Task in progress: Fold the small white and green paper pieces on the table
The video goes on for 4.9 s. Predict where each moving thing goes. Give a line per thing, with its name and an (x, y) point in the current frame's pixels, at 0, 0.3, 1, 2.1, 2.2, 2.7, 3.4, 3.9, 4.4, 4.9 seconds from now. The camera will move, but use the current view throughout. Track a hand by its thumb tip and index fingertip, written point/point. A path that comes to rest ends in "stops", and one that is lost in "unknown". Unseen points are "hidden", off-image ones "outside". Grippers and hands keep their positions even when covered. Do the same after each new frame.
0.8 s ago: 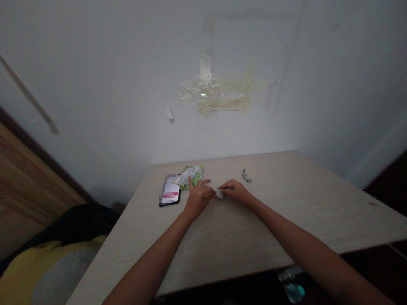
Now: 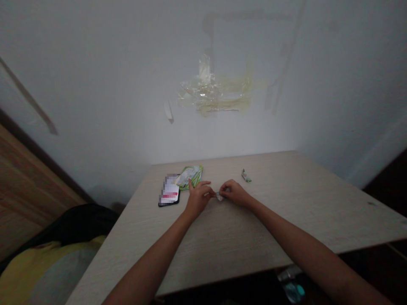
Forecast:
left hand: (213, 193)/(215, 196) (212, 193)/(214, 195) (210, 192)/(210, 193) (212, 193)/(211, 194) (212, 193)/(211, 193) (213, 192)/(211, 192) stops

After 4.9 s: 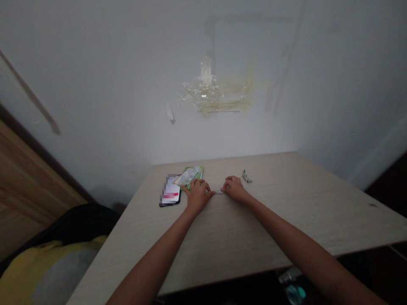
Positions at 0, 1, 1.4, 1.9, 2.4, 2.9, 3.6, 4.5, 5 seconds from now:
right hand: (222, 189)/(223, 189) (223, 191)/(224, 188) (223, 190)/(223, 188) (222, 191)/(222, 188) (220, 193)/(222, 189) (223, 191)/(222, 190) (223, 191)/(218, 188) (221, 196)/(215, 195) (222, 191)/(217, 190)

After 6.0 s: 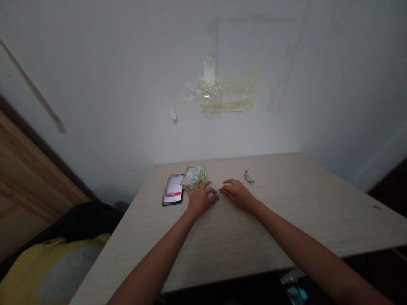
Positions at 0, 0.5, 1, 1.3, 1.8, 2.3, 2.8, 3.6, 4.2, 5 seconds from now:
right hand: (224, 191)/(220, 191) (224, 191)/(220, 190) (224, 190)/(220, 190) (224, 189)/(220, 189) (223, 189)/(218, 187) (222, 188)/(218, 186) (225, 189)/(221, 188) (223, 194)/(219, 194) (224, 196)/(220, 198) (223, 199)/(221, 201)

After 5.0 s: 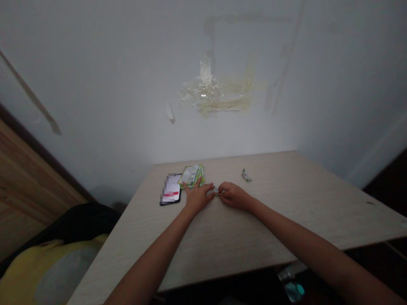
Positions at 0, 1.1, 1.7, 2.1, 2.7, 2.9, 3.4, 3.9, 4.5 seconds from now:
right hand: (221, 198)/(219, 200) (221, 191)/(217, 188) (221, 192)/(217, 189) (222, 188)/(220, 185) (222, 186)/(223, 189) (222, 186)/(224, 188) (220, 186)/(222, 187) (220, 186)/(222, 185) (221, 187)/(221, 189)

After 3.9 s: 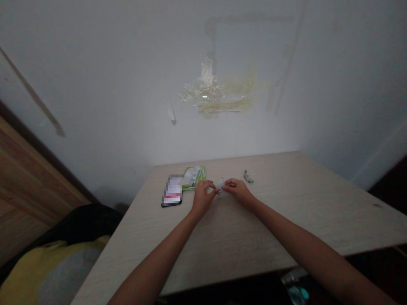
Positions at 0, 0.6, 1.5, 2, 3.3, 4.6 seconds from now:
small folded white and green paper piece: (248, 177) (248, 177) (248, 177) (248, 177) (248, 177) (236, 179)
right hand: (222, 187)/(224, 187) (223, 189)/(223, 190) (223, 189)/(222, 191) (223, 189)/(223, 192) (224, 188)/(223, 189) (236, 181)/(237, 174)

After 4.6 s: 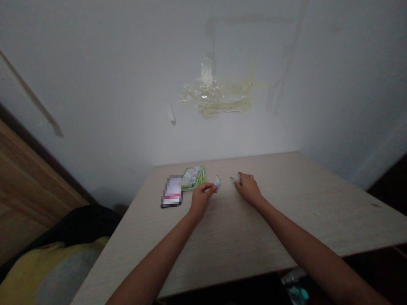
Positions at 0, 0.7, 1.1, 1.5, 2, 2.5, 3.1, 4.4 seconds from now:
small folded white and green paper piece: (236, 180) (236, 182) (235, 179) (231, 181) (229, 184) (225, 184) (222, 186) (219, 194)
right hand: (236, 181)/(237, 174) (235, 185)/(234, 176) (234, 185)/(233, 176) (234, 180)/(228, 175) (231, 182)/(228, 178) (227, 181)/(224, 179) (224, 185)/(222, 177) (221, 194)/(219, 181)

